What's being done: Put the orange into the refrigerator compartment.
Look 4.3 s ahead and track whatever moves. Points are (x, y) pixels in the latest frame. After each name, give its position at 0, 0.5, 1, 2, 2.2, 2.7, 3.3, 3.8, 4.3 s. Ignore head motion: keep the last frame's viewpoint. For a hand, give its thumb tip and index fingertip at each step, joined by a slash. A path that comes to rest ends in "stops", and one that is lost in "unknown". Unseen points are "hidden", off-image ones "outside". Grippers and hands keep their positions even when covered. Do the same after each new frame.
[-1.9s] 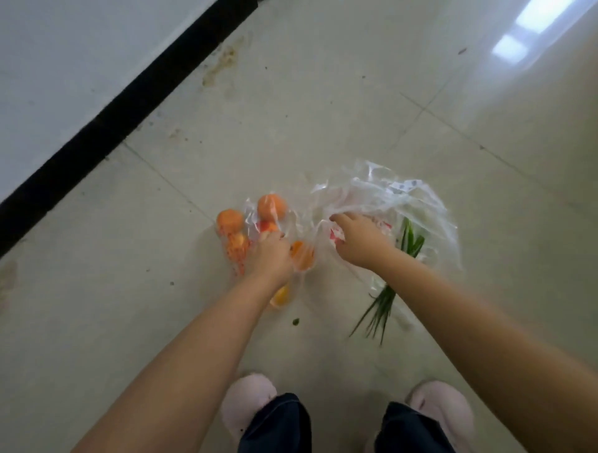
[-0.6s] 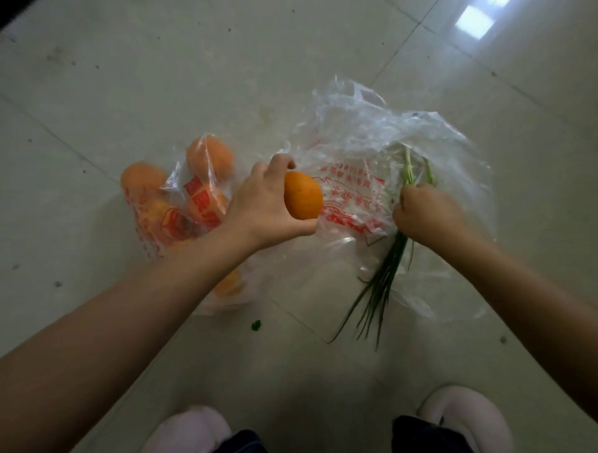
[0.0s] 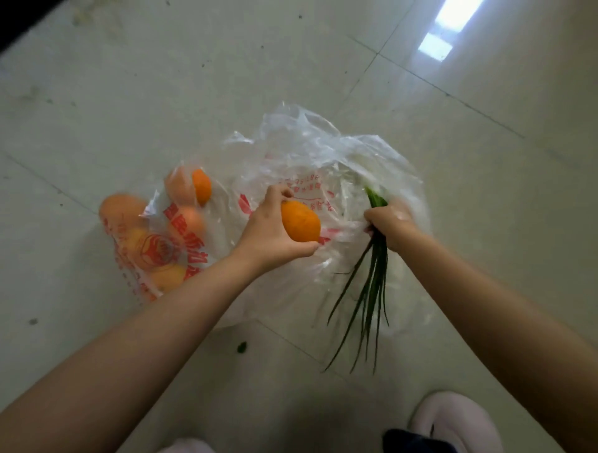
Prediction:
bunch of green onions: (378, 245) (421, 249) outside hidden hidden hidden hidden hidden hidden
orange: (299, 222) (302, 178) outside hidden hidden hidden hidden hidden hidden
left hand: (318, 241)/(299, 194) (311, 201)/(309, 149) (407, 34)/outside unknown
right hand: (364, 217)/(367, 215) (371, 226)/(374, 228) (493, 155)/(562, 160) unknown

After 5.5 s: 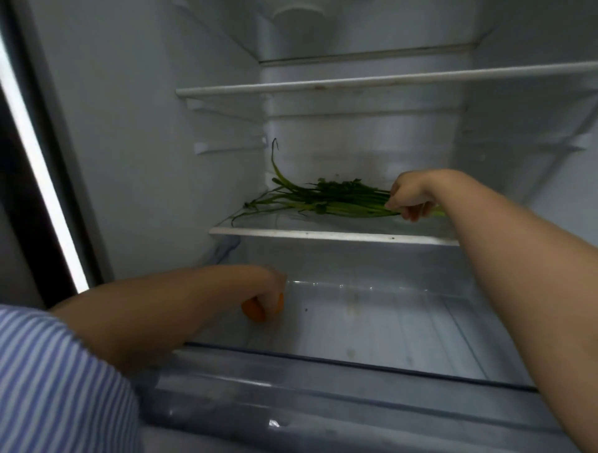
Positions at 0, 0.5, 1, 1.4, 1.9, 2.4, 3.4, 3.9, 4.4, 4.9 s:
bunch of green onions: (360, 198) (357, 227) stops
left hand: (270, 322)/(273, 290) (295, 247)/(291, 234) (152, 390)/(151, 313) unknown
right hand: (389, 206)/(399, 214) (368, 189)/(375, 198) (271, 328)/(264, 298) unknown

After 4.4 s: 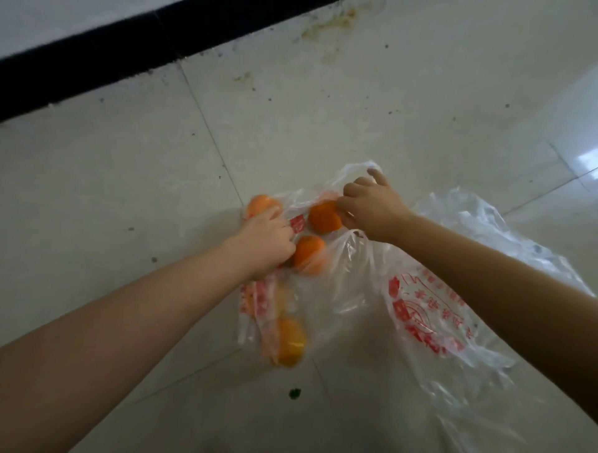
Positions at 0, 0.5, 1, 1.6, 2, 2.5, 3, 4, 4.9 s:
orange: (309, 254) (309, 254) (310, 253) (328, 239) (489, 109) hidden hidden hidden hidden
large orange: (325, 216) (326, 217) (356, 251) (399, 252) outside hidden hidden hidden hidden
clear plastic bag of oranges: (299, 276) (299, 271) (305, 283) (323, 262) stops
left hand: (256, 271)/(268, 257) (273, 294)/(275, 270) (303, 263)/(309, 223) (340, 257)/(329, 210) (561, 171)/(511, 1) unknown
right hand: (338, 209)/(334, 202) (338, 226)/(306, 194) (359, 272)/(333, 226) (390, 281)/(388, 222) outside unknown

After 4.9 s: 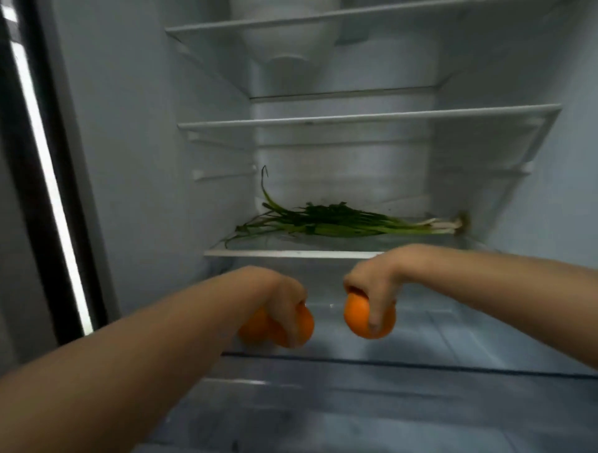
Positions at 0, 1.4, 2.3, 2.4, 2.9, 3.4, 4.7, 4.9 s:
large orange: (369, 313) (334, 320) (334, 320) (334, 320) hidden hidden hidden hidden
left hand: (292, 347)/(294, 312) (276, 276)/(268, 261) unknown
right hand: (369, 330)/(355, 301) (320, 292)/(315, 272) unknown

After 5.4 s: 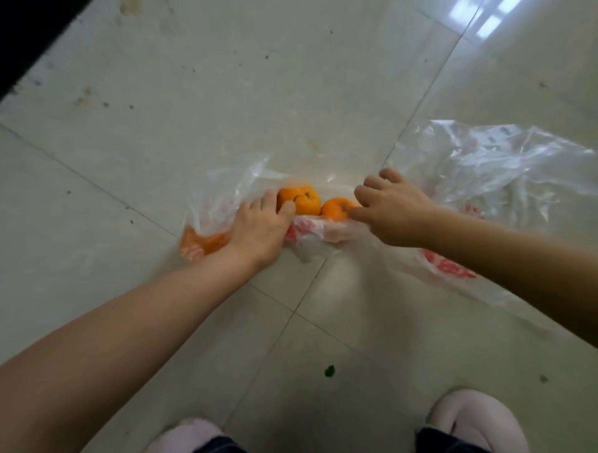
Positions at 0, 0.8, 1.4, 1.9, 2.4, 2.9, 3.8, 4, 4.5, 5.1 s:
yellowish orange: (299, 202) (293, 213) (283, 216) (288, 224) (308, 219) hidden hidden hidden hidden hidden
small orange: (339, 212) (332, 218) (335, 233) (342, 238) (373, 223) hidden hidden hidden hidden hidden
left hand: (266, 273)/(272, 234) (296, 230)/(293, 182) (289, 234)/(284, 180) (289, 239)/(290, 183) (312, 241)/(311, 183) unknown
right hand: (366, 219)/(344, 207) (318, 229)/(327, 199) (328, 254)/(321, 205) (330, 256)/(327, 210) (360, 247)/(358, 189) unknown

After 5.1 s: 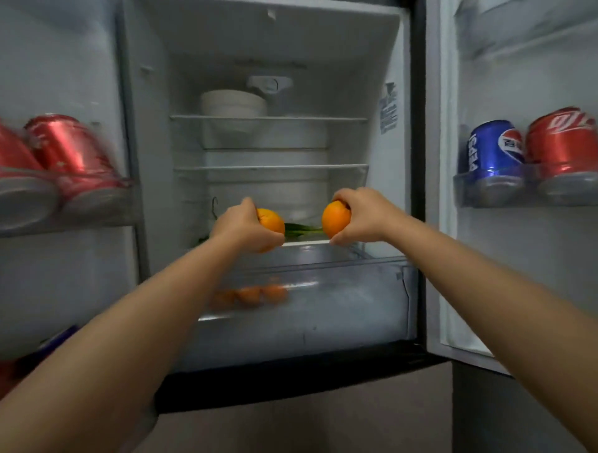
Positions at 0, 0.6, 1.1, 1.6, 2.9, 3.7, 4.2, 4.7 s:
yellowish orange: (267, 226) (297, 271) (305, 288) (304, 292) (315, 281) hidden hidden hidden
small orange: (337, 219) (345, 254) (325, 285) (321, 289) (340, 278) hidden hidden hidden
left hand: (282, 238)/(257, 219) (305, 274)/(297, 260) (309, 289)/(301, 277) (308, 292)/(300, 280) (262, 243)/(253, 244) unknown
right hand: (328, 243)/(330, 205) (339, 259)/(338, 251) (326, 286)/(318, 275) (320, 290)/(311, 275) (320, 229)/(323, 231) unknown

